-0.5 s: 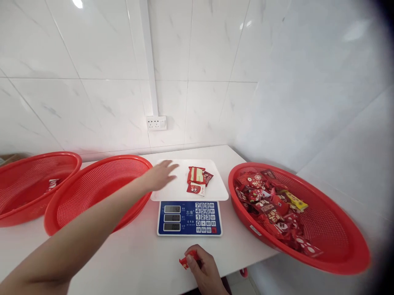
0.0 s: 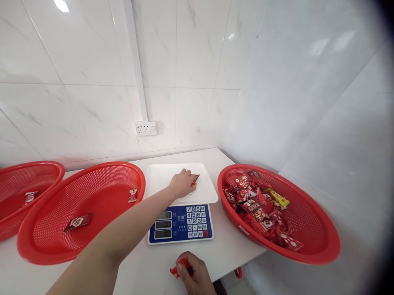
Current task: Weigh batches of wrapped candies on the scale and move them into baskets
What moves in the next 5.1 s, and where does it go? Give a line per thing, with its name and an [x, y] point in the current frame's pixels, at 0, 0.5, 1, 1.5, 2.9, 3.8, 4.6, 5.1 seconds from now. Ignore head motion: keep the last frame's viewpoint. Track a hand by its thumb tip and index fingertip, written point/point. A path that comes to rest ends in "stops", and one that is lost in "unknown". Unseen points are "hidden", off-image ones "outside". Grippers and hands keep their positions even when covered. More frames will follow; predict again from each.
red plastic basket: [83, 210] [83, 210] [83, 210] [90, 183] [94, 182] stops
bunch of red and cream candy packets: [193, 179] [138, 169] [106, 184] stops
small red candy: [175, 270] [176, 271] [178, 272] [192, 204] [173, 178] stops
small red and gold candy: [183, 263] [184, 264] [184, 264] hidden [186, 183] stops
dark red candy packet: hidden hidden hidden hidden hidden hidden [272, 179] [207, 179]
left hand: [196, 185]/[193, 179] [144, 169]/[141, 167] [121, 216]/[125, 202] [117, 200]/[118, 187] unknown
right hand: [178, 262]/[176, 268] [179, 263]/[177, 270] [177, 262]/[176, 270] [190, 202]/[188, 203] unknown

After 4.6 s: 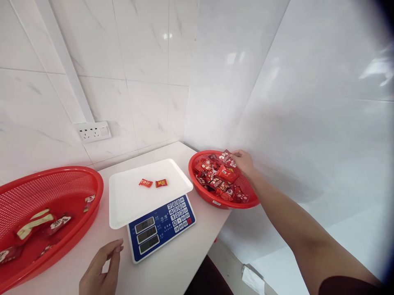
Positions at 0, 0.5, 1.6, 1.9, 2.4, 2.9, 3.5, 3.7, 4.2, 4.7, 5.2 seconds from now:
dark red candy packet: [227, 158] [181, 173] [139, 200] stops
large red snack packet: [227, 174] [227, 174] [227, 174] [226, 178] [228, 170] [221, 164] [165, 178] [159, 190] stops
small red packet with white label: hidden hidden hidden hidden hidden hidden hidden [168, 163] [155, 172] stops
left hand: [119, 251]/[118, 244] [118, 251]/[120, 245] [115, 248]/[117, 240] [115, 247]/[118, 240] [117, 248]/[119, 243] [118, 248]/[120, 243] [118, 249]/[122, 243] [117, 249]/[122, 243] [116, 249]/[121, 243] [109, 251]/[110, 243] [134, 213]/[137, 207]
right hand: [231, 156]/[229, 156] [184, 166]/[180, 165] [228, 175]/[229, 169] [224, 179]/[223, 180] [226, 167]/[227, 169] [221, 158]/[215, 161] [163, 171]/[159, 171] [160, 169]/[161, 161] [164, 176]/[164, 163] [198, 218]/[197, 217] [197, 220]/[195, 218]

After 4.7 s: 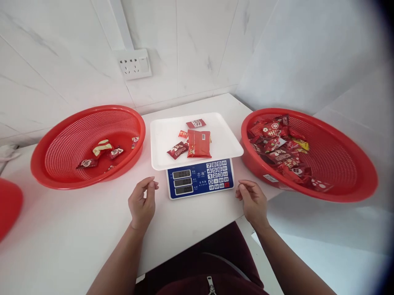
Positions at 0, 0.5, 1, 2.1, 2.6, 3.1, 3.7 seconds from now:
small red candy: [183, 134] [183, 134] [182, 133] [213, 211] stops
left hand: [151, 184]/[152, 178] [173, 161]/[176, 156] [178, 132]/[183, 131] [183, 173]/[179, 160] [196, 148]/[188, 131] [212, 136]/[201, 118] [212, 142]/[205, 130]
right hand: [239, 184]/[237, 182] [238, 185]/[235, 183] [239, 187]/[235, 184] [212, 211]/[206, 200] [212, 211]/[205, 201] stops

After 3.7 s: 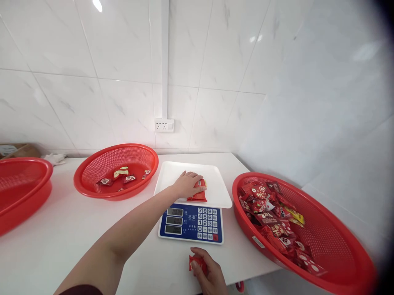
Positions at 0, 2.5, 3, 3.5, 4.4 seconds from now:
red plastic basket: [22, 190] hidden [117, 186] stops
large red snack packet: [198, 191] [197, 189] [197, 189] [197, 189] [154, 166]

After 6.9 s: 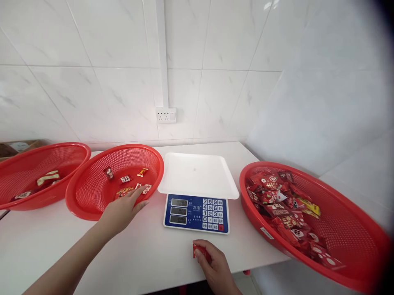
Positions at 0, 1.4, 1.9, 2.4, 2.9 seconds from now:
red plastic basket: [40, 175] [30, 192] [35, 194] stops
small red candy: [196, 250] [197, 250] [197, 250] [199, 242] [188, 226]
left hand: [145, 199]/[146, 186] [83, 169]/[74, 164] [114, 189]/[115, 181] [173, 233]/[178, 216] [179, 225]/[183, 223]
right hand: [196, 249]/[192, 245] [194, 248]/[191, 244] [194, 248]/[191, 245] [196, 240]/[192, 229] [182, 224]/[179, 216]

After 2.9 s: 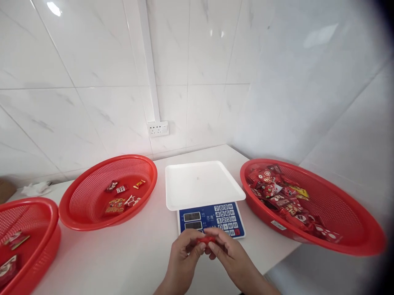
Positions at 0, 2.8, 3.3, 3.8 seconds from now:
small red candy: [205, 240] [202, 189] stops
right hand: [208, 241]/[200, 232] [297, 172]/[297, 171] [281, 186]/[280, 182] [282, 172]/[282, 170]

